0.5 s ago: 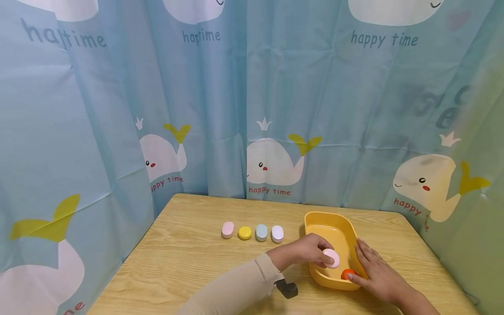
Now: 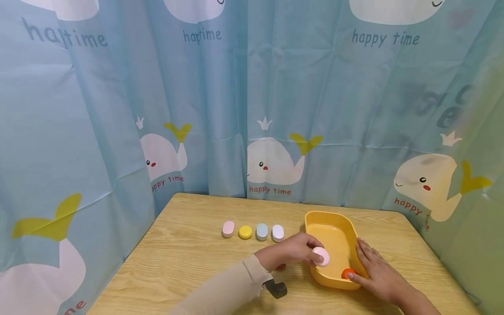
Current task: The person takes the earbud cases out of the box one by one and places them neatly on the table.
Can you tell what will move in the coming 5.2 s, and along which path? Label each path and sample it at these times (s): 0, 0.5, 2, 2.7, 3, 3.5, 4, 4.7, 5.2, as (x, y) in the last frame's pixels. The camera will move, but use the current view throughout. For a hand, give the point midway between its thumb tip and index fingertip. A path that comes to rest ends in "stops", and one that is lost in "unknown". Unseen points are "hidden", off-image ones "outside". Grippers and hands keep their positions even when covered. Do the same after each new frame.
round pale pink earbud case: (320, 256) (302, 254) (265, 254) (259, 257) stops
left hand: (324, 258) (307, 256) (267, 255) (261, 257) stops

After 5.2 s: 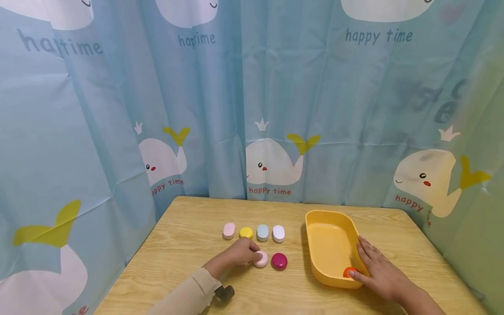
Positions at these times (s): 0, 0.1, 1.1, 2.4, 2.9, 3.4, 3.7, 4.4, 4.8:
left hand: (261, 257) (261, 255) (279, 233) (318, 240) (325, 242) (334, 248) (339, 254) (347, 266) (354, 273)

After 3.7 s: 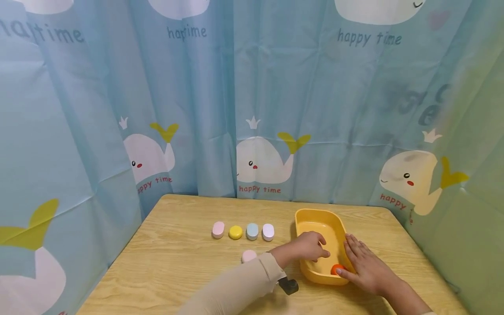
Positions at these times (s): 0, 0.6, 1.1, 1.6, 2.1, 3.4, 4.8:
round orange earbud case: (337, 270) (337, 270) (337, 270) (335, 271) (339, 267) (331, 259) (291, 247)
left hand: (328, 252) (335, 263) (342, 270) (344, 272) (341, 270) (332, 260) (294, 247)

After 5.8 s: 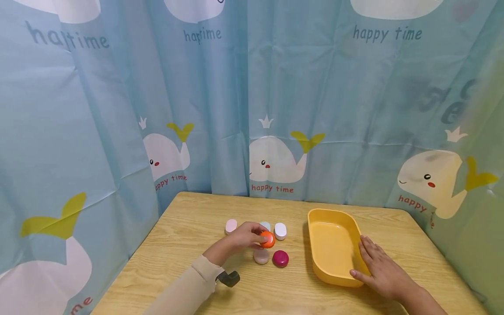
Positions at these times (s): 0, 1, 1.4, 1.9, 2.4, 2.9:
round orange earbud case: (267, 239) (244, 246) (241, 249) stops
left hand: (269, 239) (246, 245) (244, 248) stops

